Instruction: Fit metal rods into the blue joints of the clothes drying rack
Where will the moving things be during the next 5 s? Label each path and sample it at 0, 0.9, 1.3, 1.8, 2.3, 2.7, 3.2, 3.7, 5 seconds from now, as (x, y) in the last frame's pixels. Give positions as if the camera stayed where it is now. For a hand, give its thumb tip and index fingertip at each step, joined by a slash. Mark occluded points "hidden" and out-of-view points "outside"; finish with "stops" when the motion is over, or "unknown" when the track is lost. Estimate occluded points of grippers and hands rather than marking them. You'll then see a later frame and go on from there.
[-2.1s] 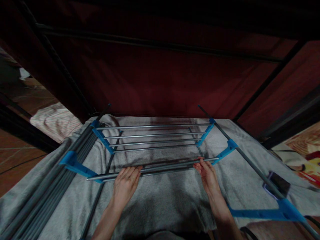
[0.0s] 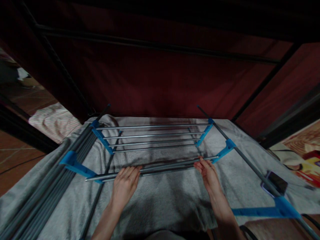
left hand: (139, 173)/(142, 169) (139, 172)/(142, 167) (139, 171)/(142, 166) (137, 171)/(143, 165) (138, 172)/(142, 166) (138, 171)/(143, 167) (132, 172)/(136, 167) (131, 171)/(133, 168) (65, 168)/(89, 170)
right hand: (201, 160)/(202, 162) (203, 158)/(204, 159) (203, 158)/(204, 159) (207, 159)/(206, 161) (209, 161)/(208, 161) (202, 158)/(201, 159) (202, 158)/(203, 161) (182, 164)/(182, 163) (176, 165)/(175, 164)

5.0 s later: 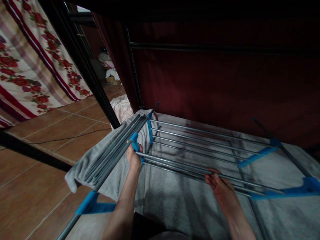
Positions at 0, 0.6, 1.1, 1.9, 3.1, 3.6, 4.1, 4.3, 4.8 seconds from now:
right hand: (215, 176)/(213, 174) (183, 175)/(177, 176) (142, 157)/(140, 149) (143, 155)/(138, 147) (143, 153)/(140, 151) (143, 153)/(140, 147) (159, 172)/(155, 166) (161, 170)/(156, 168) (159, 165)/(156, 162)

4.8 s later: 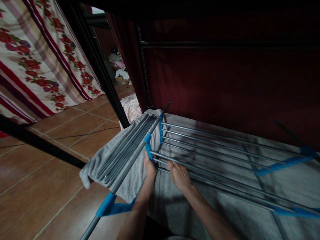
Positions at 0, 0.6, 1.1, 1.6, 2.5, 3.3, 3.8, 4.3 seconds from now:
right hand: (169, 167)/(166, 164) (170, 167)/(166, 162) (170, 167)/(166, 162) (169, 166)/(165, 162) (176, 177)/(172, 174) (179, 175)/(172, 170) (179, 177)/(170, 167) (176, 175)/(170, 167)

